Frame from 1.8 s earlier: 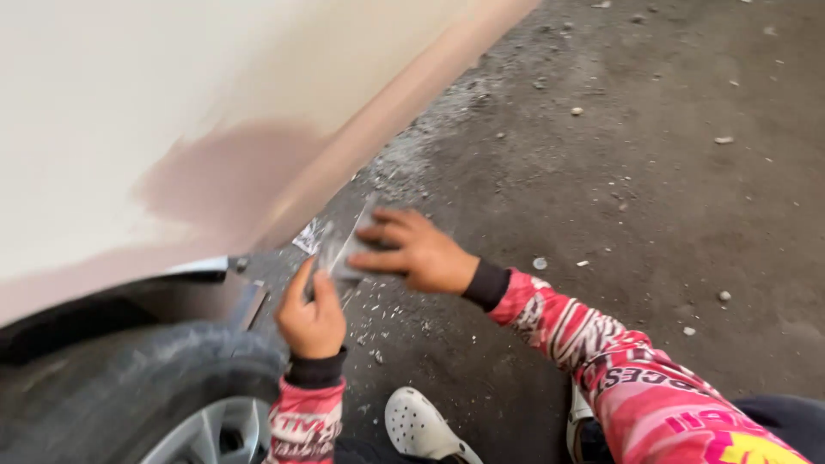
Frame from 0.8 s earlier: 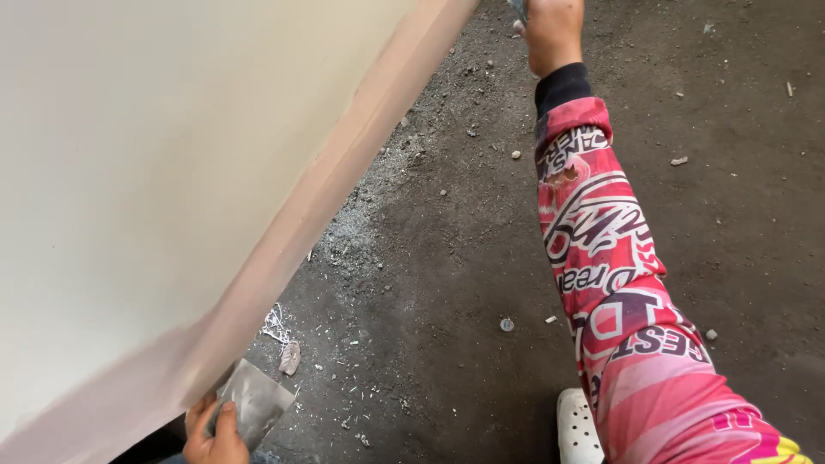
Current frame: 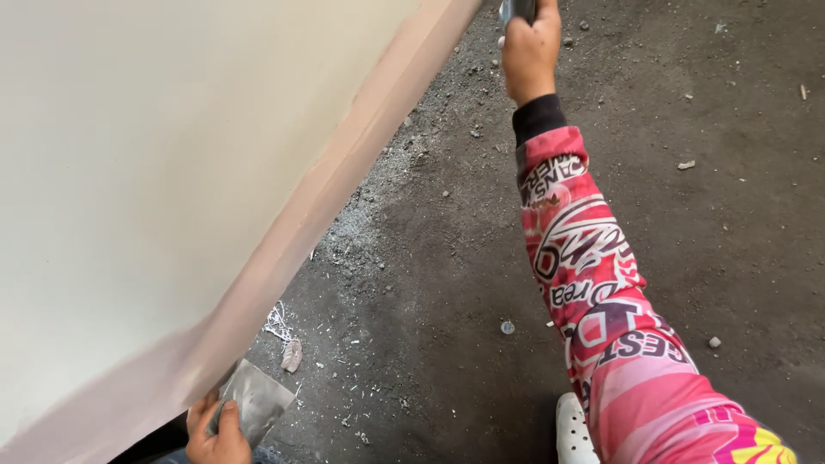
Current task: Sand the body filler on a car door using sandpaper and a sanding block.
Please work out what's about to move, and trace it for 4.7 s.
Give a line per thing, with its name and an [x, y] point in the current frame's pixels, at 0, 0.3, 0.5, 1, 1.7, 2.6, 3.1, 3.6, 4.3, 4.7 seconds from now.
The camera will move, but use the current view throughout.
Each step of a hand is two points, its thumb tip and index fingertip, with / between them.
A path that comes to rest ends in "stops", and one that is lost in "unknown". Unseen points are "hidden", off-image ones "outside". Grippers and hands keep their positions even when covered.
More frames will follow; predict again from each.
wide dark metal filler spreader: [517, 10] outside [496, 12] [486, 20] [471, 31] [331, 215] [262, 329] [241, 449] [281, 431] [322, 308]
silver metal filler spreader: [255, 401] [255, 398] [256, 395] [260, 398] [264, 393] [262, 407] [254, 428] [255, 435] [233, 455] [233, 433]
left hand: [231, 402]/[225, 398] [232, 401]/[224, 398] [234, 399]/[226, 396] [238, 401]/[232, 398] [244, 399]/[235, 393] [247, 407]/[240, 398] [242, 425]/[240, 414] [235, 450]/[233, 432] [225, 463]/[219, 444] [223, 438]/[216, 429]
right hand: [513, 21]/outside outside [499, 34]/outside outside [467, 60]/outside [345, 241]/[325, 195] [282, 347]/[253, 313] [301, 442]/[233, 459] [331, 448]/[279, 463] [330, 327]/[309, 301]

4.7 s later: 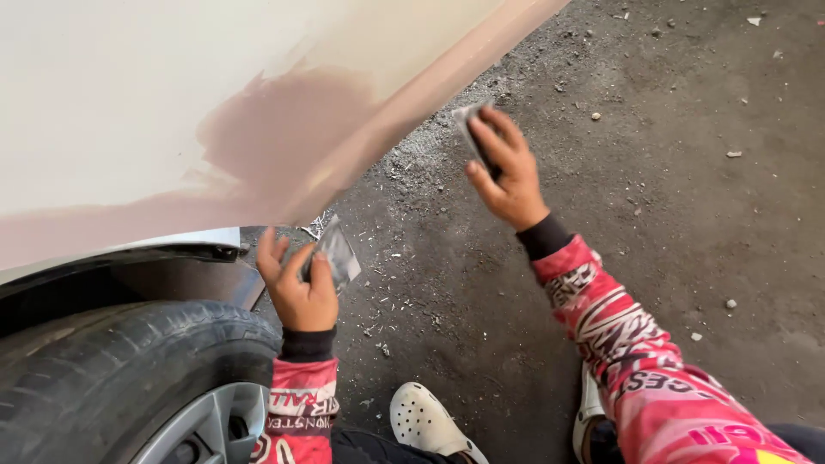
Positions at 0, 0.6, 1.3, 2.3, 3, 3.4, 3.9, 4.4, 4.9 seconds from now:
wide dark metal filler spreader: [477, 135] [460, 90] [485, 49] [503, 47] [455, 93] [484, 50] [450, 106] [416, 132] [373, 154]
right hand: [469, 163]/[473, 121] [463, 132]/[436, 98] [483, 90]/[466, 56] [503, 86]/[481, 50] [460, 131]/[432, 96] [483, 86]/[468, 49] [457, 140]/[429, 103] [421, 162]/[391, 132] [386, 182]/[351, 155]

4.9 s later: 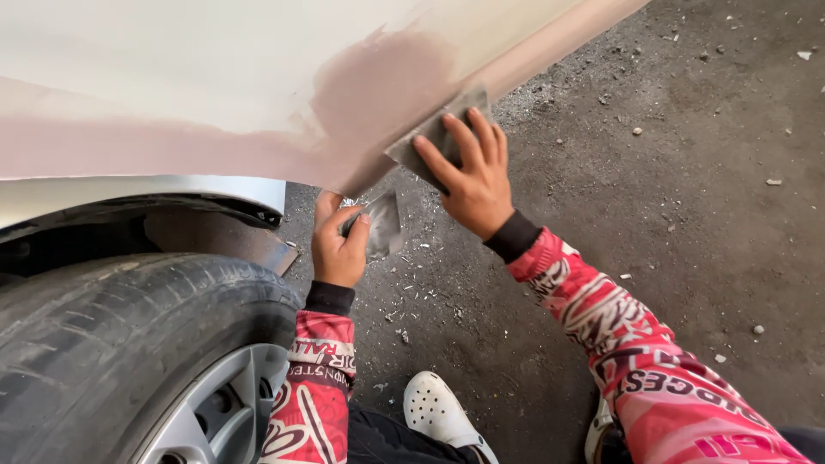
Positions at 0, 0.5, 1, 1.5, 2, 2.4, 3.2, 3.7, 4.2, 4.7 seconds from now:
wide dark metal filler spreader: [438, 139] [412, 151] [408, 162] [433, 201] [447, 195] [422, 218] [414, 132] [417, 130] [407, 140] [448, 176]
silver metal filler spreader: [376, 227] [375, 232] [377, 238] [375, 246] [399, 230] [344, 236] [357, 228] [356, 227] [353, 235] [306, 245]
left hand: [364, 220]/[361, 212] [366, 228]/[364, 218] [368, 230]/[365, 222] [359, 236]/[355, 225] [375, 235]/[368, 213] [323, 244]/[321, 222] [336, 223]/[340, 204] [336, 222]/[339, 206] [328, 225]/[335, 207] [290, 230]/[297, 213]
right hand: [444, 168]/[419, 137] [417, 182]/[389, 159] [416, 193]/[384, 160] [453, 215]/[421, 178] [451, 232]/[430, 195] [419, 265]/[399, 236] [397, 178]/[389, 142] [397, 174]/[389, 141] [391, 187]/[379, 150] [484, 147]/[445, 138]

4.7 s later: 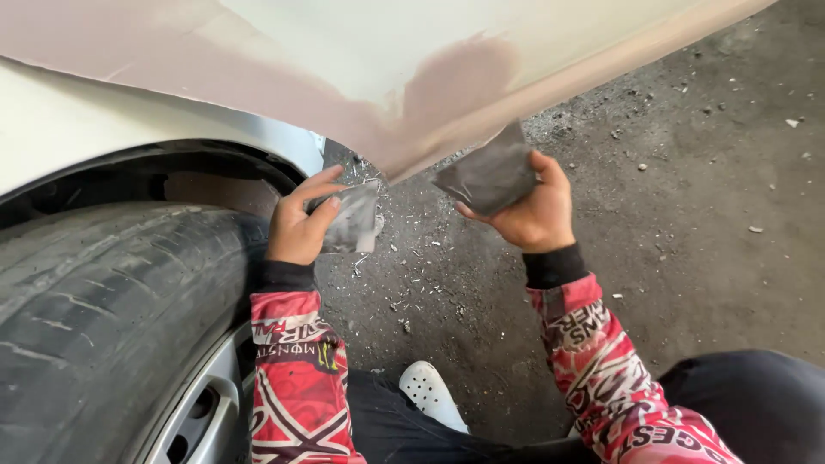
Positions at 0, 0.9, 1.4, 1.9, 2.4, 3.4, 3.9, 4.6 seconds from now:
wide dark metal filler spreader: [489, 174] [441, 133] [452, 149] [440, 115] [485, 200] [496, 136] [476, 97] [467, 108]
silver metal filler spreader: [348, 218] [368, 231] [354, 222] [403, 237] [424, 199] [348, 198] [383, 203] [370, 201]
left hand: [337, 202]/[345, 188] [359, 211]/[361, 201] [343, 211]/[348, 200] [392, 225]/[396, 213] [391, 201]/[395, 180] [314, 200]/[319, 174] [345, 195]/[354, 175] [330, 192]/[336, 173]
right hand: [527, 152]/[490, 141] [485, 113]/[452, 117] [495, 130]/[463, 131] [512, 92]/[464, 82] [496, 233]/[469, 192] [472, 192]/[459, 152] [447, 146]/[437, 106] [443, 155]/[430, 121]

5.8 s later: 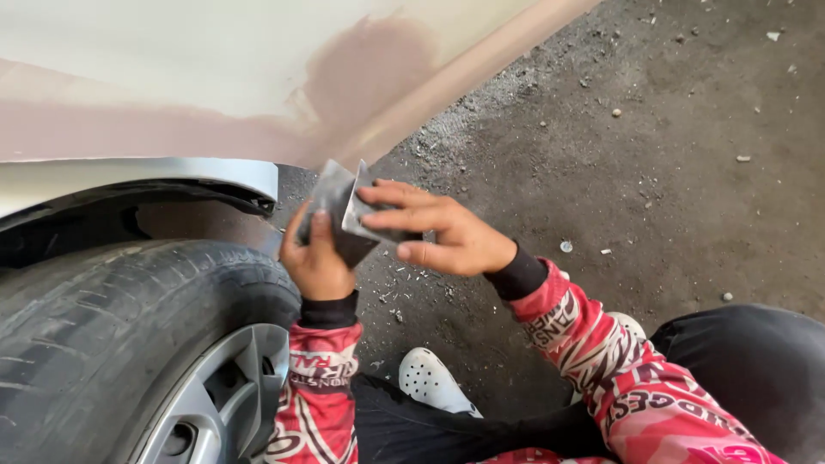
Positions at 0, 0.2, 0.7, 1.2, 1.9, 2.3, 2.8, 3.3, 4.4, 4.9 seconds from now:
wide dark metal filler spreader: [376, 206] [410, 183] [443, 193] [431, 138] [429, 138] [432, 144] [452, 140] [385, 181] [336, 198] [346, 212]
silver metal filler spreader: [335, 210] [334, 213] [366, 205] [334, 218] [335, 215] [341, 218] [349, 211] [359, 214] [241, 237] [242, 244]
left hand: [315, 216]/[312, 201] [309, 215]/[304, 197] [347, 207]/[344, 189] [315, 216]/[315, 199] [319, 212]/[319, 195] [327, 215]/[326, 199] [333, 212]/[330, 198] [335, 210]/[331, 194] [214, 254]/[218, 241] [212, 261]/[210, 244]
right hand: [406, 255]/[372, 220] [425, 221]/[396, 189] [465, 192]/[437, 180] [453, 132]/[437, 124] [452, 133]/[448, 125] [454, 140]/[452, 126] [463, 156]/[463, 119] [415, 215]/[380, 194] [348, 200]/[347, 169] [352, 213]/[349, 188]

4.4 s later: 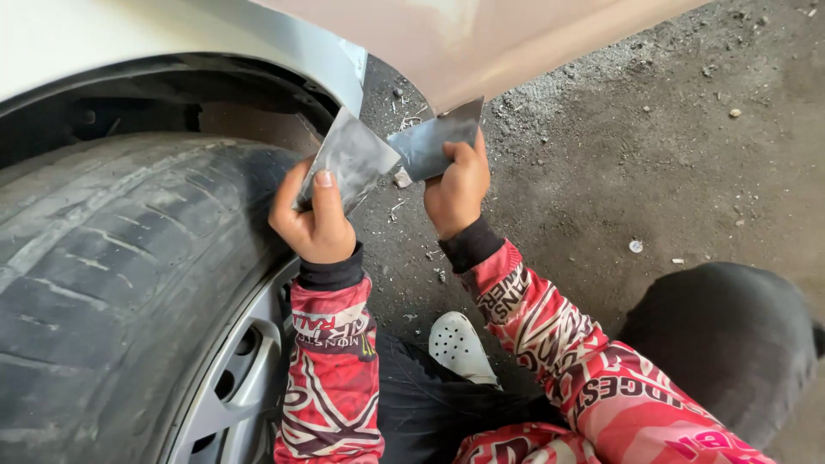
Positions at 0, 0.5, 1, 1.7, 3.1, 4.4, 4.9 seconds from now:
wide dark metal filler spreader: [436, 142] [447, 159] [456, 204] [461, 189] [481, 108] [553, 136] [513, 229]
silver metal filler spreader: [349, 160] [349, 168] [407, 192] [352, 167] [345, 150] [464, 224] [442, 219]
left hand: [321, 172]/[324, 159] [317, 178]/[315, 161] [375, 194]/[367, 176] [343, 167]/[332, 143] [336, 164]/[322, 143] [427, 186]/[443, 187] [406, 173]/[431, 187]
right hand: [448, 147]/[455, 112] [452, 161]/[457, 134] [482, 234]/[449, 185] [476, 205]/[463, 160] [502, 134]/[495, 90] [555, 159]/[545, 122] [525, 221]/[520, 166]

